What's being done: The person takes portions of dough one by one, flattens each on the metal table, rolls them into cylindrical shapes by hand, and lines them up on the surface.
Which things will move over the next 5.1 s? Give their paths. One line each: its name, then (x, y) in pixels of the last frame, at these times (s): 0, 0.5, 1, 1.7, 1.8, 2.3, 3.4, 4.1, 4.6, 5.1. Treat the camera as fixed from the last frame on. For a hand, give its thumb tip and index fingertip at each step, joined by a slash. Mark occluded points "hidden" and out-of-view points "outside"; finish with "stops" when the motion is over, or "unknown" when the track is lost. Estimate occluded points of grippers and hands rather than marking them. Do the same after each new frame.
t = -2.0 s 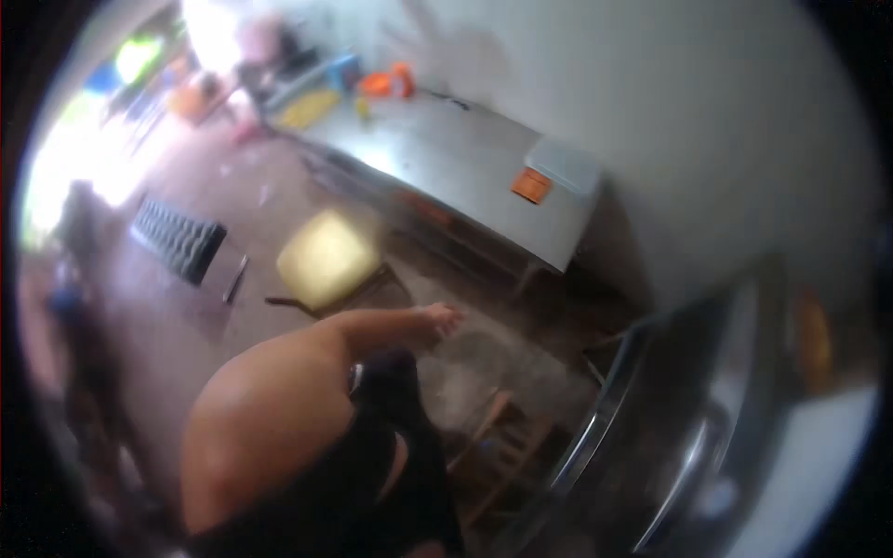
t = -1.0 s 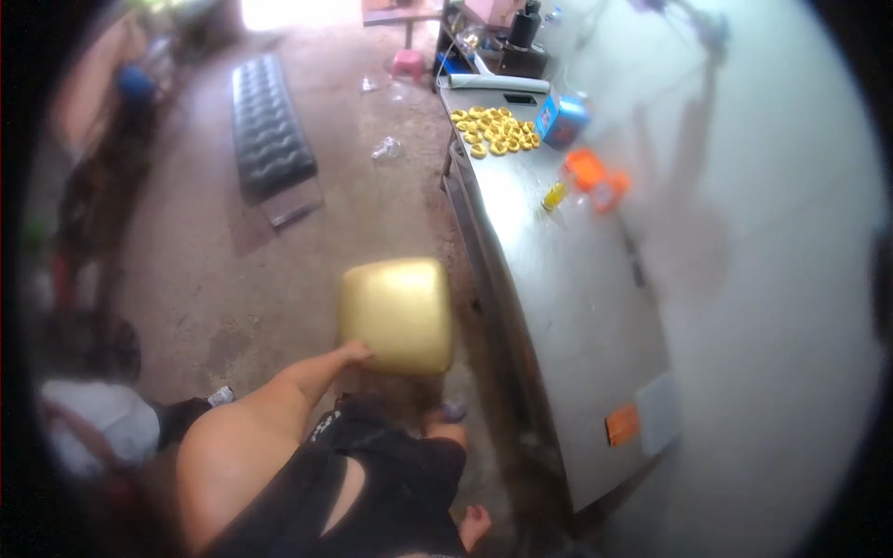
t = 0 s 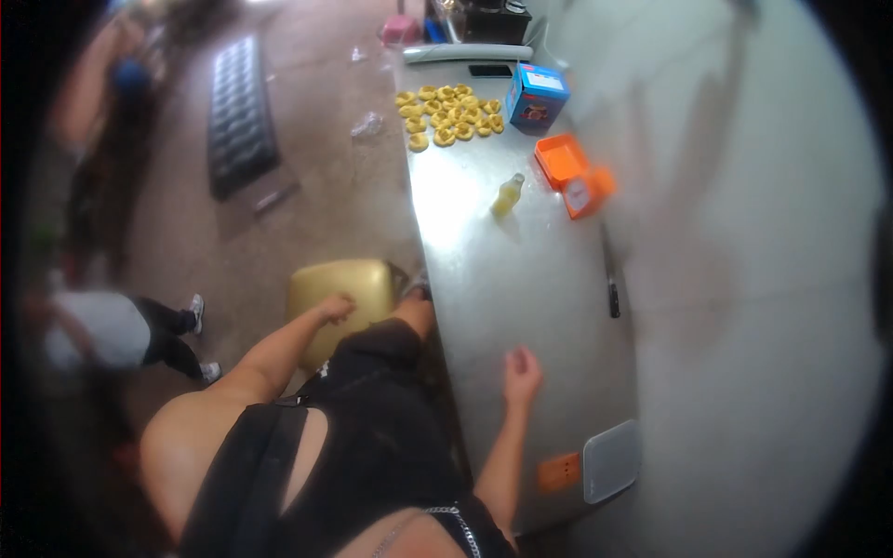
gold cushioned stool: (342, 300) (342, 241) (342, 241) hidden hidden hidden hidden hidden hidden hidden
glass bottle with yellow label: (508, 197) (500, 208) (553, 289) (594, 326) (592, 325) (590, 314) stops
yellow dough portion: (417, 141) (417, 141) (417, 141) (417, 141) (417, 141) (417, 141) (417, 141) (424, 127) (448, 189) (481, 238)
small yellow-orange piece of filling: hidden hidden hidden hidden hidden hidden hidden (443, 147) (501, 264) (508, 267)
left hand: (358, 305)/(354, 305) (376, 116)/(363, 119) (444, 50)/(446, 58) (478, 68)/(481, 65) (467, 59)/(472, 49) (476, 228)/(495, 207) (375, 174)/(380, 173) (415, 128)/(429, 122) (437, 185)/(446, 180) (475, 225)/(488, 217)
right hand: (508, 353)/(519, 344) (484, 195)/(515, 190) (541, 275)/(563, 278) (587, 317)/(600, 322) (584, 319)/(597, 323) (549, 336)/(575, 355) (411, 127)/(423, 121) (437, 149)/(444, 148) (496, 262)/(502, 266) (501, 269)/(508, 269)

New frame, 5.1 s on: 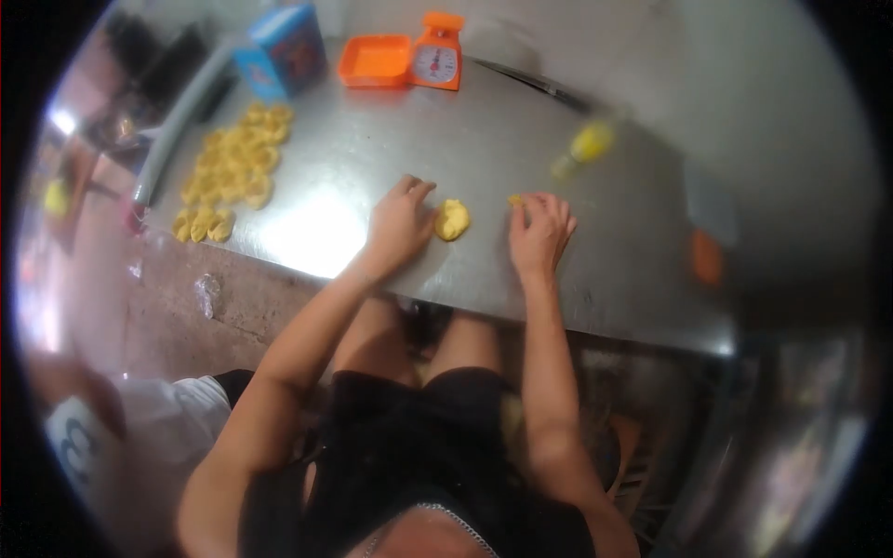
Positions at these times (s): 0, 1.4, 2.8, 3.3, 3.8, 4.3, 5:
left hand: (434, 216)/(431, 193) (452, 239)/(446, 177) (430, 227)/(439, 200) (444, 231)/(457, 194) (440, 237)/(455, 200) (431, 238)/(449, 198) (429, 282)/(444, 234)
right hand: (513, 211)/(518, 202) (448, 217)/(459, 185) (455, 199)/(460, 192) (467, 215)/(463, 200) (464, 231)/(458, 217) (466, 233)/(457, 209) (455, 280)/(455, 242)

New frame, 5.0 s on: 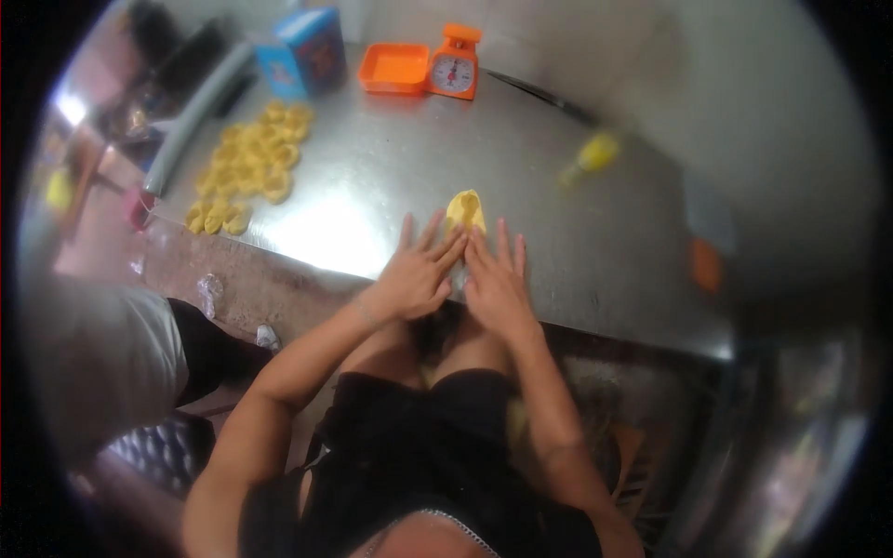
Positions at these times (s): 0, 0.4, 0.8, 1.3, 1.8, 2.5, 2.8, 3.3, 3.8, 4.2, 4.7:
yellow dough portion: (466, 219) (466, 225) (466, 229) (466, 234) (465, 234) (466, 229) (468, 233) (466, 233) (467, 234) (465, 236) (469, 245)
left hand: (445, 279)/(462, 232) (465, 197)/(464, 179) (467, 203)/(466, 193) (463, 223)/(462, 205) (463, 230)/(463, 212) (465, 253)/(465, 188) (456, 262)/(467, 188) (459, 264)/(465, 193) (470, 240)/(463, 217) (466, 240)/(461, 218) (461, 258)/(460, 232)
right hand: (472, 278)/(472, 241) (482, 196)/(479, 181) (475, 200)/(470, 191) (467, 223)/(469, 209) (464, 228)/(466, 209) (464, 249)/(485, 191) (460, 262)/(485, 195) (461, 260)/(481, 198) (465, 227)/(470, 210) (465, 237)/(471, 218) (465, 256)/(468, 230)

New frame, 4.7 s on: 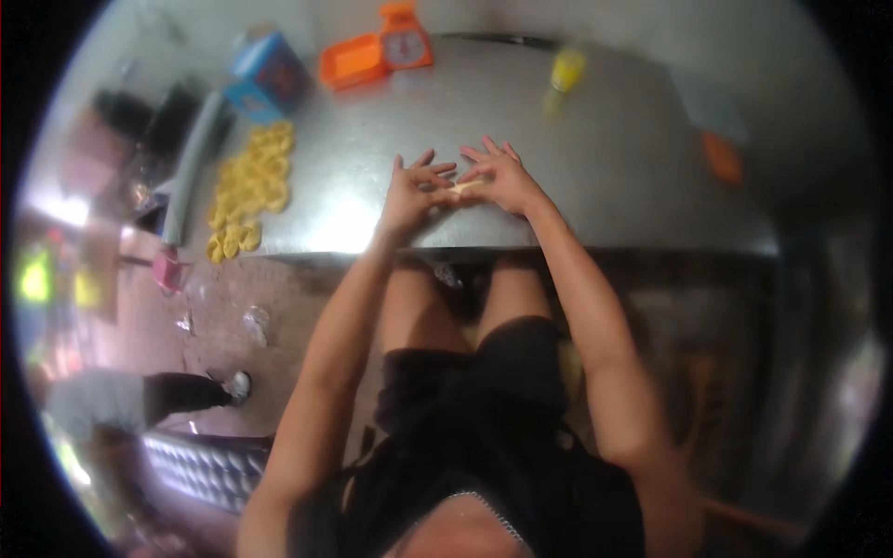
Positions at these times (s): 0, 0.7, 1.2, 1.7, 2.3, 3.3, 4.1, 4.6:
yellow dough portion: (463, 191) (462, 195) (464, 206) (448, 208) (447, 207) (449, 204) (453, 190) (555, 121)
left hand: (458, 205)/(451, 182) (468, 212)/(462, 189) (464, 223)/(460, 202) (396, 186)/(394, 162) (411, 191)/(400, 167) (426, 214)/(406, 180) (404, 190)/(403, 176) (394, 190)/(401, 179)
right hand: (461, 202)/(458, 177) (463, 213)/(463, 189) (469, 227)/(466, 202) (416, 213)/(438, 167) (429, 218)/(441, 168) (423, 229)/(444, 174) (466, 200)/(459, 179) (551, 133)/(557, 119)

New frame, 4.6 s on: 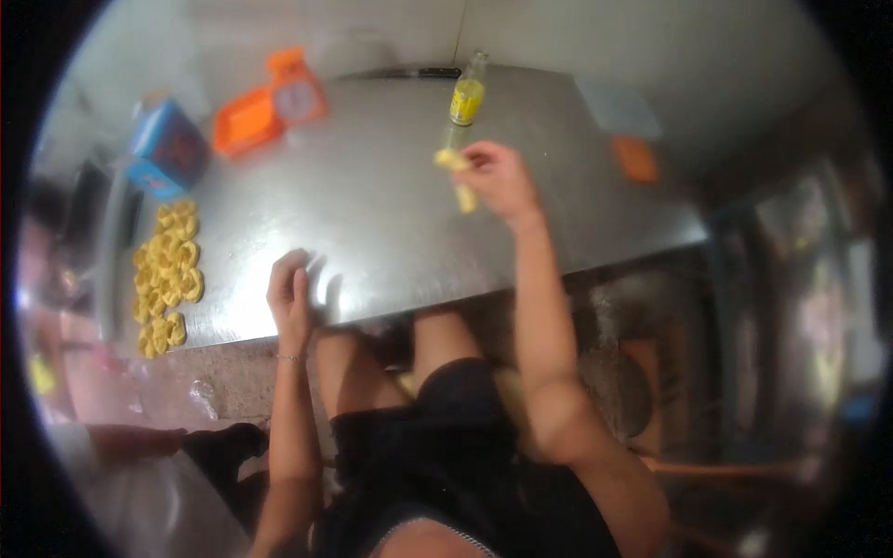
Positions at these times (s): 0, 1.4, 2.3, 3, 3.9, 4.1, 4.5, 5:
yellow dough portion: (455, 162) (510, 147) stops
yellow dough portion: (191, 286) (188, 289) (338, 239) (366, 225) (366, 226) (367, 224) (370, 225) (364, 221)
left hand: (298, 269)/(303, 255) (182, 287)/(179, 275) (342, 245)/(323, 238) (354, 252)/(349, 228) (385, 259)/(359, 211) (380, 239)/(358, 197) (373, 221)/(348, 180) (385, 282)/(362, 231)
right hand: (451, 179)/(456, 162) (527, 236)/(527, 231) (460, 252)/(461, 242) (395, 235)/(384, 219) (360, 248)/(366, 210) (354, 229)/(364, 199) (352, 216)/(362, 187) (371, 279)/(383, 229)

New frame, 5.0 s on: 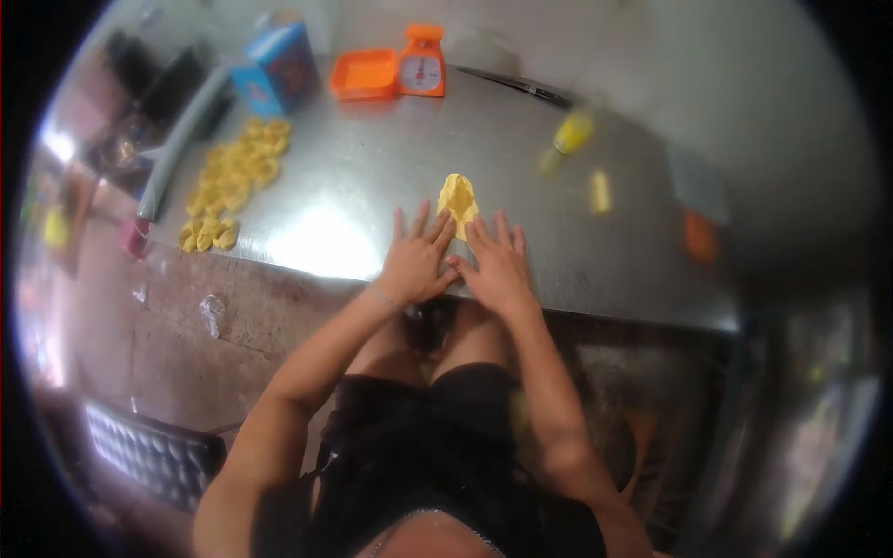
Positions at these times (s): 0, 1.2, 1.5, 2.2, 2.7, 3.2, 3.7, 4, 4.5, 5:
yellow dough portion: (458, 206) (455, 209) (457, 210) (458, 220) (458, 223) stops
left hand: (454, 268)/(451, 215) (459, 281)/(456, 241) (450, 251)/(449, 227) (457, 191)/(450, 185) (459, 205)/(456, 190) (457, 215)/(450, 188) (456, 235)/(455, 206) (453, 239)/(454, 211) (459, 243)/(457, 209) (452, 252)/(452, 188)
right hand: (446, 260)/(470, 221) (454, 273)/(471, 232) (464, 250)/(470, 227) (464, 195)/(465, 186) (460, 207)/(461, 192) (455, 216)/(461, 193) (458, 231)/(461, 205) (459, 241)/(459, 214) (456, 241)/(464, 209) (457, 250)/(468, 197)

